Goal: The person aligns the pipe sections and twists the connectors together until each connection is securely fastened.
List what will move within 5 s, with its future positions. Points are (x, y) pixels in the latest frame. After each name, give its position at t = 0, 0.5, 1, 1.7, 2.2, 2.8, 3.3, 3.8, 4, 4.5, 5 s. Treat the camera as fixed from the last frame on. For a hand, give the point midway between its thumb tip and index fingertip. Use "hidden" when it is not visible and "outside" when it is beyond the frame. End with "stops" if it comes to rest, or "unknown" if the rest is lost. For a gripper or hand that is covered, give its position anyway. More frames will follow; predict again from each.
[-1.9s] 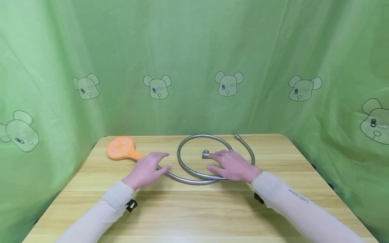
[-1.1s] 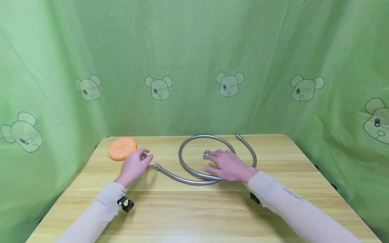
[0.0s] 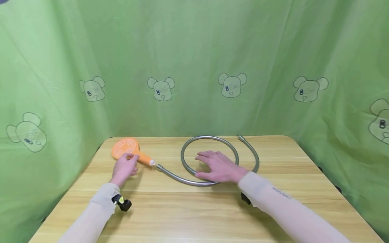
right hand: (205, 165) (199, 167) (193, 168) (186, 169) (185, 174) (184, 177) stops

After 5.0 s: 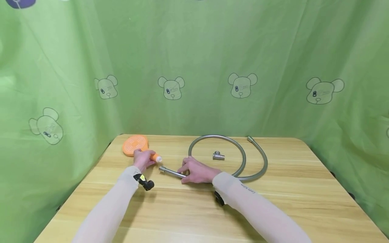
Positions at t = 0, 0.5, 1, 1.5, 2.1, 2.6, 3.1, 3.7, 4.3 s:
orange shower head: (138, 146) (137, 145) (137, 146) (137, 145) (135, 142) (136, 139) (136, 136) (134, 136) (133, 137)
right hand: (189, 177) (189, 177) (189, 176) (190, 175) (189, 171) (188, 168) (184, 164) (181, 161) (180, 160)

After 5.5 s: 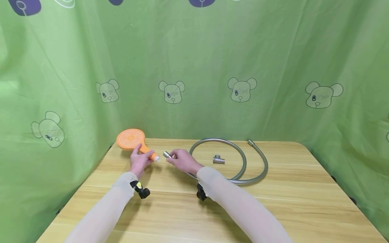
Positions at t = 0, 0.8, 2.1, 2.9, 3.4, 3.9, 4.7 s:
orange shower head: (133, 140) (132, 140) (130, 125) (129, 124) stops
left hand: (157, 147) (156, 146) (159, 136) stops

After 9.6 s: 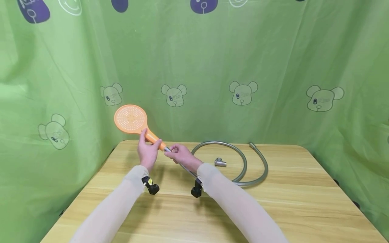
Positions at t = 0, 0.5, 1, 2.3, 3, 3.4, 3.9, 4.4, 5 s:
orange shower head: (134, 122) (134, 122) (134, 122) (133, 121) (134, 124) (135, 126) (134, 129) (134, 132) (134, 135)
left hand: (164, 134) (164, 134) (164, 134) (164, 134) (164, 136) (164, 137) (163, 140) (162, 142) (162, 145)
right hand: (177, 153) (176, 152) (177, 152) (177, 153) (177, 155) (176, 157) (176, 159) stops

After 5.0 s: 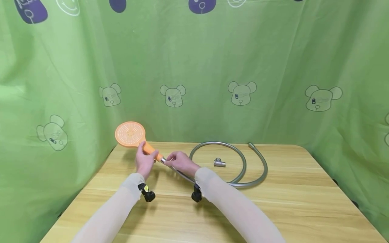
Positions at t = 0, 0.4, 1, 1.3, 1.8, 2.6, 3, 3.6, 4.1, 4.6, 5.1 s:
orange shower head: (133, 136) (134, 138) (134, 143) (135, 146) (135, 148) (133, 153) (135, 152) stops
left hand: (161, 145) (162, 147) (162, 150) (162, 152) (162, 154) (161, 156) (161, 157) (159, 148) (161, 145) (165, 140) (170, 138)
right hand: (176, 162) (178, 162) (184, 161) (186, 161) (186, 161) (188, 160) (189, 159) (189, 159) (195, 157) (203, 155) (211, 153)

